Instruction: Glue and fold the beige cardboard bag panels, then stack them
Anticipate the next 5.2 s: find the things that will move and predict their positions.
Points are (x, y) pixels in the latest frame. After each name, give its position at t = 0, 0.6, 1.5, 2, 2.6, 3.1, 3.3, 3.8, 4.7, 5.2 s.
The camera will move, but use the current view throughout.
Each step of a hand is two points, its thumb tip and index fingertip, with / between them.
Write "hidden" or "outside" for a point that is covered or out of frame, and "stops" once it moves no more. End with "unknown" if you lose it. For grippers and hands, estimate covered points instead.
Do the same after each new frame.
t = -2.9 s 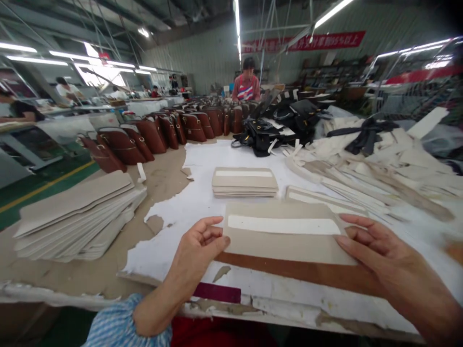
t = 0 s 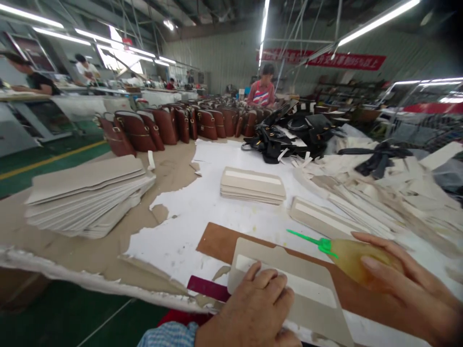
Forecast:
amber glue bottle with green nozzle: (358, 261) (288, 246) (273, 234) (267, 228) (264, 226) (264, 226) (270, 227) (264, 226) (271, 226) (281, 228)
left hand: (303, 344)/(291, 299) outside/(289, 300) outside/(289, 301) outside/(289, 299) outside/(291, 300) stops
right hand: (361, 256)/(354, 239) (281, 241)/(288, 235) (267, 226)/(273, 227) (263, 219)/(268, 221) (262, 217)/(266, 218) (263, 217)/(266, 218) (268, 217)/(270, 217) (263, 216)/(266, 217) (272, 218)/(271, 217) (282, 222)/(282, 224)

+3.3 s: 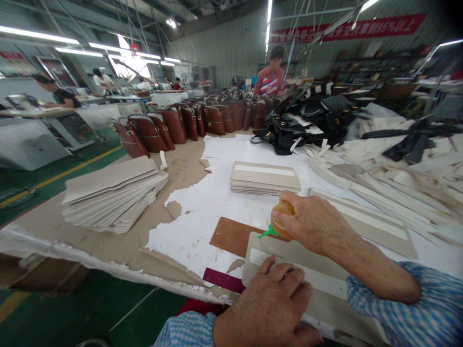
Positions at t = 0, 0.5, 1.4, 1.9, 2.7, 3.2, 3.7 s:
amber glue bottle with green nozzle: (282, 220) (276, 219) (283, 219) (295, 220) (319, 228) (337, 232) (363, 240)
left hand: outside/(308, 294) (329, 345)/(308, 293) (328, 345)/(308, 294) (330, 344)/(310, 294) (328, 341)/(312, 292) (327, 338)/(313, 292) (326, 336)/(313, 291)
right hand: (280, 210)/(283, 210) (275, 209)/(278, 210) (284, 210)/(284, 210) (295, 215)/(296, 217) (313, 217)/(319, 222) (329, 220)/(335, 225) (353, 224)/(360, 235)

